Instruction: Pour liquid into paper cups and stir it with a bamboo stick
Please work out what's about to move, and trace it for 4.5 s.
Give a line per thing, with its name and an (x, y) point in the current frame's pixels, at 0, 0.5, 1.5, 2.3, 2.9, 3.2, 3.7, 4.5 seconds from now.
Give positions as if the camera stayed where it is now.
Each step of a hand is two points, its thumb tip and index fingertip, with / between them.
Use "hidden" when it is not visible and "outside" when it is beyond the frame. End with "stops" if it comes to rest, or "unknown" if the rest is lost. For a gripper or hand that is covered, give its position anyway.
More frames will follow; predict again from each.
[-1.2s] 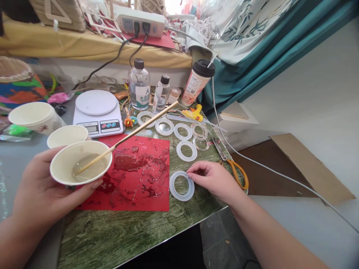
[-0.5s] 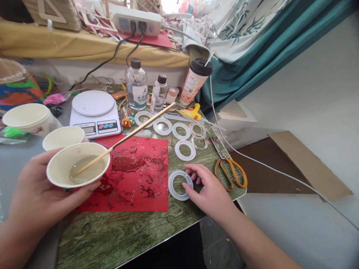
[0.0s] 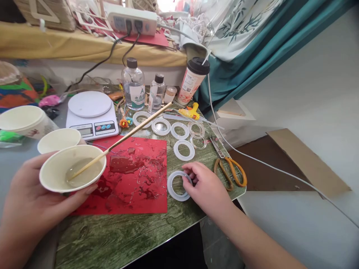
white paper cup with liquid: (73, 171) (74, 171) (78, 170) (79, 171) (85, 170) (93, 170) (102, 178) (96, 180)
long bamboo stick: (120, 141) (120, 142) (122, 141) (128, 137) (132, 138) (138, 143) (170, 155) (182, 159)
translucent silicone ring mold: (179, 185) (179, 185) (181, 183) (148, 189) (136, 191) stops
left hand: (98, 179)/(88, 159) (97, 178)/(88, 160) (98, 176)/(90, 161) (92, 178)/(83, 161) (93, 180)/(76, 156) (94, 182)/(82, 155) (96, 186)/(99, 163) (88, 187)/(94, 164)
right hand: (185, 177)/(180, 172) (183, 176)/(179, 170) (185, 174)/(183, 176) (156, 178)/(151, 178) (144, 182)/(139, 180) (144, 168)/(146, 148) (182, 143)/(169, 155) (193, 146)/(187, 158)

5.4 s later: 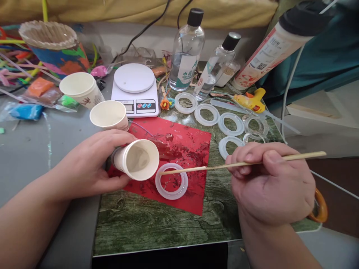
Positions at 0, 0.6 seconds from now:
long bamboo stick: (244, 164) (234, 167)

